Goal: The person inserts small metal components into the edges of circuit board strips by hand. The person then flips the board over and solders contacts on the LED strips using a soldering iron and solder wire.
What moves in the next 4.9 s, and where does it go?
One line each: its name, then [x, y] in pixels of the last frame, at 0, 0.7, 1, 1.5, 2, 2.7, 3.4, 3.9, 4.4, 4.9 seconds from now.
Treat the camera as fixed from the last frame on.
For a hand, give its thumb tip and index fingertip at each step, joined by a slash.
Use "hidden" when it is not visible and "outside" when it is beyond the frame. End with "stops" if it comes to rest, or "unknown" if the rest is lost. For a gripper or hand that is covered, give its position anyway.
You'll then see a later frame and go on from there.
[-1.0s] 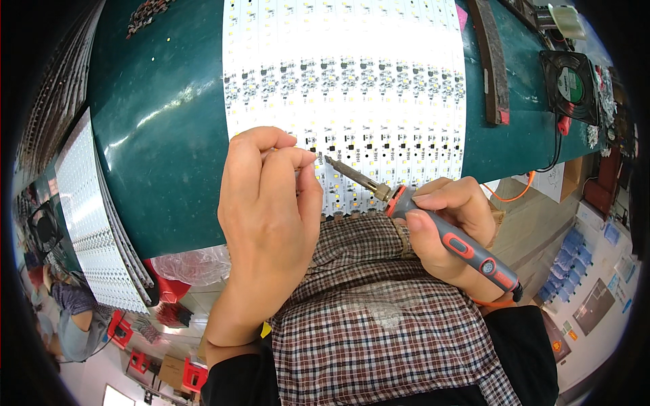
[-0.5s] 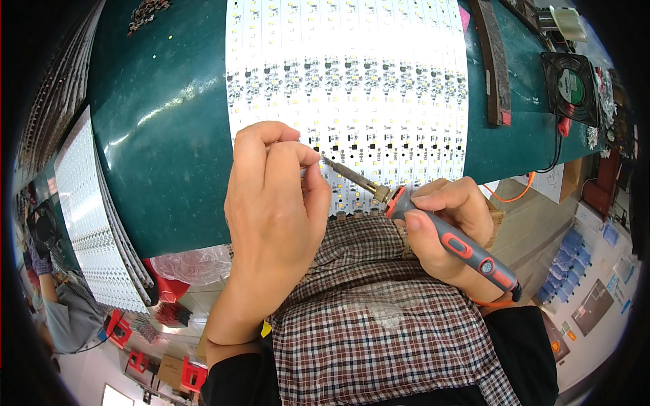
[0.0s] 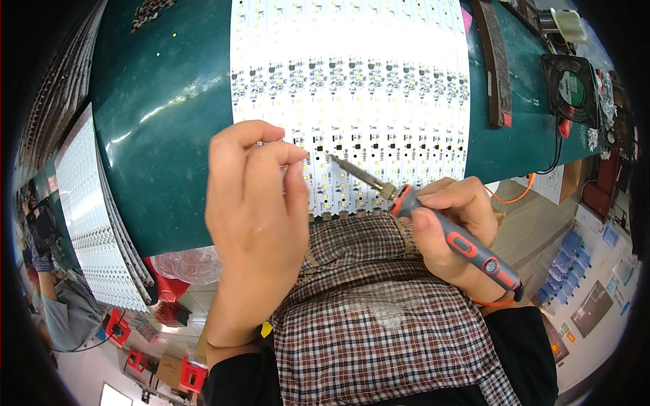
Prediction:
gray and orange soldering iron: [426, 215] [436, 211] [422, 214] [413, 211] [412, 213] [401, 210] [401, 211] [425, 204] [413, 209] [397, 209]
thin solder wire: [310, 154] [270, 160] [304, 157] [307, 155] [309, 157] [292, 155] [297, 156] [252, 162] [246, 150] [286, 156]
left hand: [292, 169]/[292, 157] [257, 173]/[255, 160] [292, 168]/[288, 162] [290, 166]/[290, 156] [300, 168]/[295, 160] [280, 168]/[276, 161] [280, 170]/[283, 156] [234, 176]/[234, 166] [234, 163]/[226, 158] [274, 171]/[270, 163]
right hand: [401, 223]/[425, 202] [414, 212]/[439, 196] [398, 215]/[425, 198] [387, 213]/[411, 195] [388, 217]/[413, 199] [376, 215]/[399, 195] [375, 216]/[398, 196] [402, 206]/[428, 187] [387, 215]/[416, 193] [370, 208]/[395, 192]

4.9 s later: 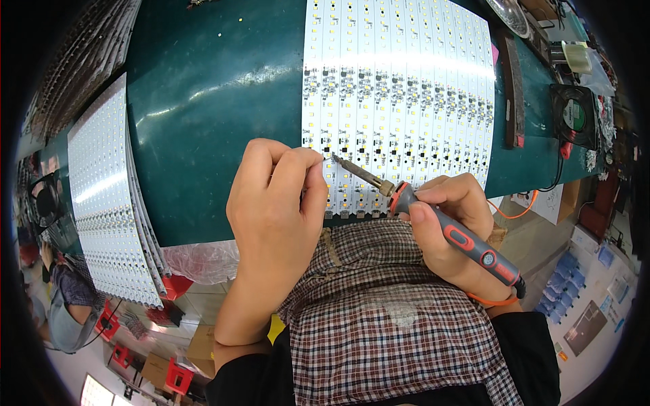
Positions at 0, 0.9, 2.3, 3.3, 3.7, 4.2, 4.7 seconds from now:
gray and orange soldering iron: [427, 212] [425, 213] [412, 211] [419, 206] [414, 208] [427, 212] [516, 174]
thin solder wire: [326, 157] [332, 158] [314, 157] [295, 153] [300, 158] [300, 156] [256, 140]
left hand: [311, 171]/[311, 162] [319, 172]/[320, 161] [299, 174]/[299, 163] [279, 161]/[279, 153] [287, 168]/[287, 163] [287, 165]/[286, 162] [257, 144]/[251, 138]
right hand: [403, 210]/[425, 197] [403, 213]/[424, 201] [389, 211]/[411, 198] [398, 205]/[417, 192] [389, 206]/[411, 193] [404, 206]/[426, 199] [505, 151]/[511, 147]

